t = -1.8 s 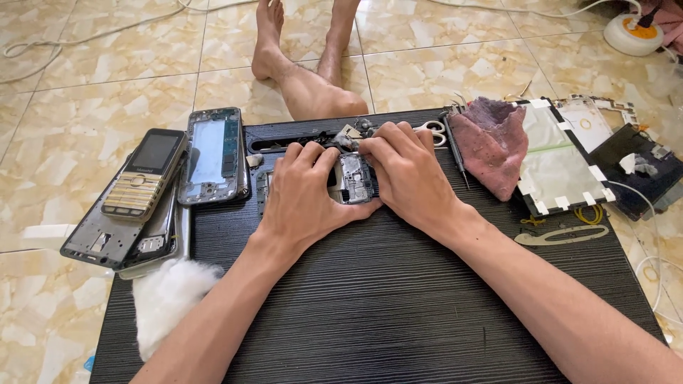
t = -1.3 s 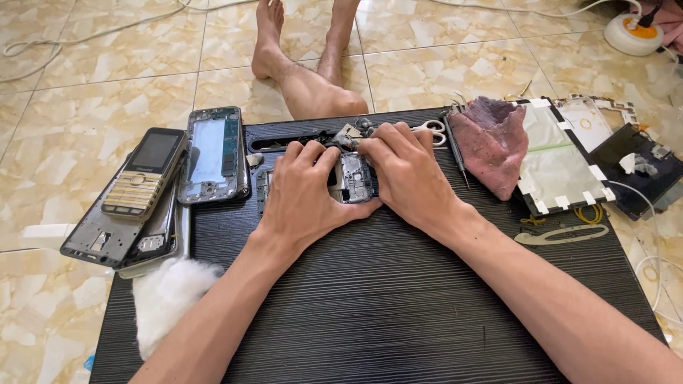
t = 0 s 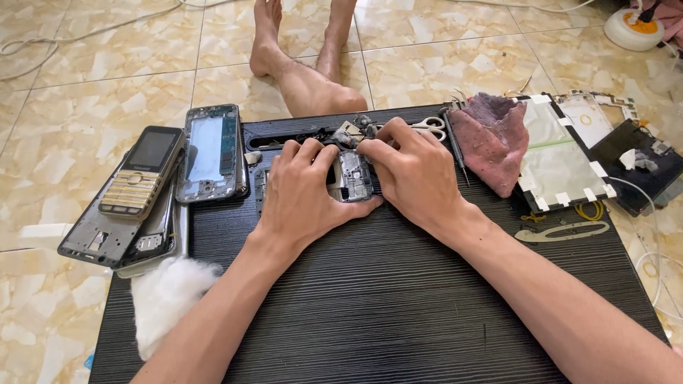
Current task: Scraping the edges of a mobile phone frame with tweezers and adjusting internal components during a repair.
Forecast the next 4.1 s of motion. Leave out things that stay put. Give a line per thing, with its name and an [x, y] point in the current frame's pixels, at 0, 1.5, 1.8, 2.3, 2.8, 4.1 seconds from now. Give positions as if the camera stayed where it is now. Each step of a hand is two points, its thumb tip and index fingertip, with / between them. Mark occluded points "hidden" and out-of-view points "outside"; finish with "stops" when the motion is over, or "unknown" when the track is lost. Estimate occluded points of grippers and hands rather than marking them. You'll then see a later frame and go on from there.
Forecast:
left hand: [377, 202]/[339, 153] [370, 212]/[338, 155] [366, 204]/[338, 158] [355, 201]/[339, 153] [352, 200]/[338, 152] [348, 198]/[337, 150]

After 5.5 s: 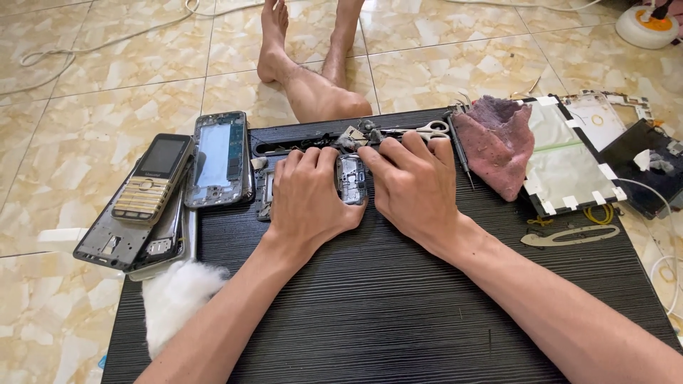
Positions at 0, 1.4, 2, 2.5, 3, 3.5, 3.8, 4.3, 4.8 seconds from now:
left hand: [347, 201]/[336, 157] [368, 188]/[329, 158] [369, 188]/[328, 160] [369, 190]/[329, 163] [369, 188]/[330, 162] [375, 189]/[330, 162] [374, 190]/[331, 160] [368, 188]/[328, 161] [375, 191]/[329, 162]
right hand: [373, 153]/[356, 150] [372, 158]/[362, 163] [374, 159]/[364, 166] [377, 161]/[364, 168] [379, 161]/[364, 169] [383, 157]/[373, 164] [377, 160]/[373, 173] [379, 164]/[371, 177] [379, 158]/[376, 173]

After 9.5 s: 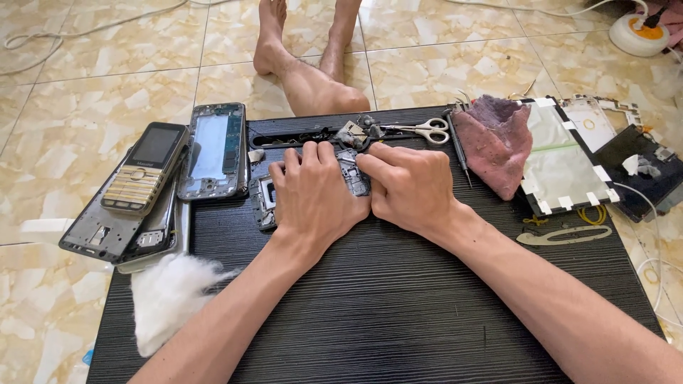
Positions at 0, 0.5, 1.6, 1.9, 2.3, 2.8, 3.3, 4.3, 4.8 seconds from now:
metal tweezers with dark handle: [370, 166] [370, 167] [374, 162] [372, 163] [373, 164] [372, 164] [373, 160] [379, 154] [374, 151]
right hand: [378, 165]/[368, 175] [379, 167]/[367, 176] [380, 164]/[368, 168] [380, 165]/[367, 170] [380, 166]/[368, 174] [379, 164]/[372, 175] [378, 163]/[374, 173] [386, 148]/[372, 155] [376, 145]/[360, 148]

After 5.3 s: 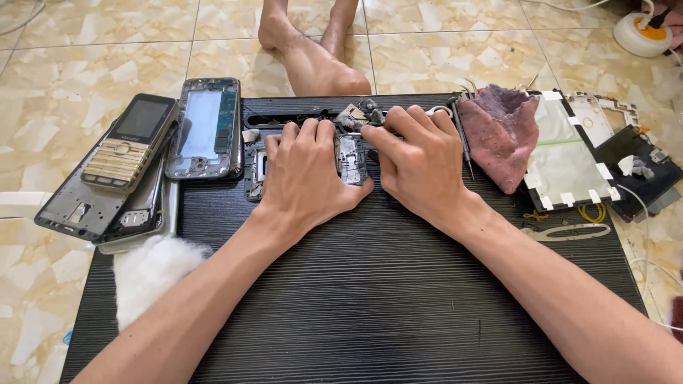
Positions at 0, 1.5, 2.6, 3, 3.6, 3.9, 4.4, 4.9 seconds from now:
grey disassembled phone frame: [306, 166] [308, 151] [310, 166] stops
metal tweezers with dark handle: [377, 137] [386, 121] [377, 134] [377, 134] [372, 147] stops
left hand: [370, 177]/[330, 139] [360, 165]/[341, 118] [371, 173]/[331, 134] stops
right hand: [380, 129]/[363, 132] [391, 116]/[377, 113] [378, 126]/[369, 127] [380, 130]/[369, 126] [374, 142]/[366, 144] stops

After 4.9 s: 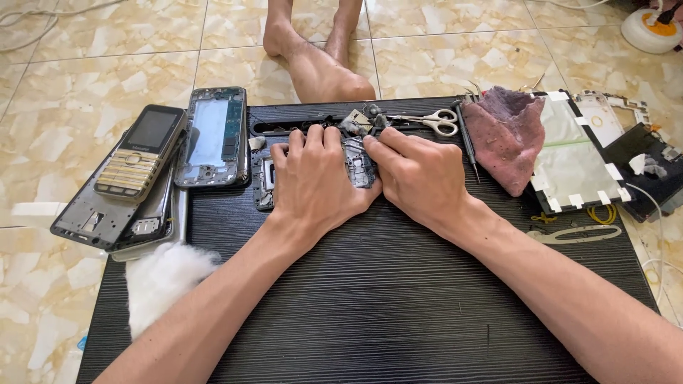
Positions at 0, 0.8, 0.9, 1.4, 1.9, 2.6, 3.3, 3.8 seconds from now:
grey disassembled phone frame: [315, 174] [315, 174] [314, 175] [315, 188] [313, 186] [310, 190] [311, 178] [315, 179]

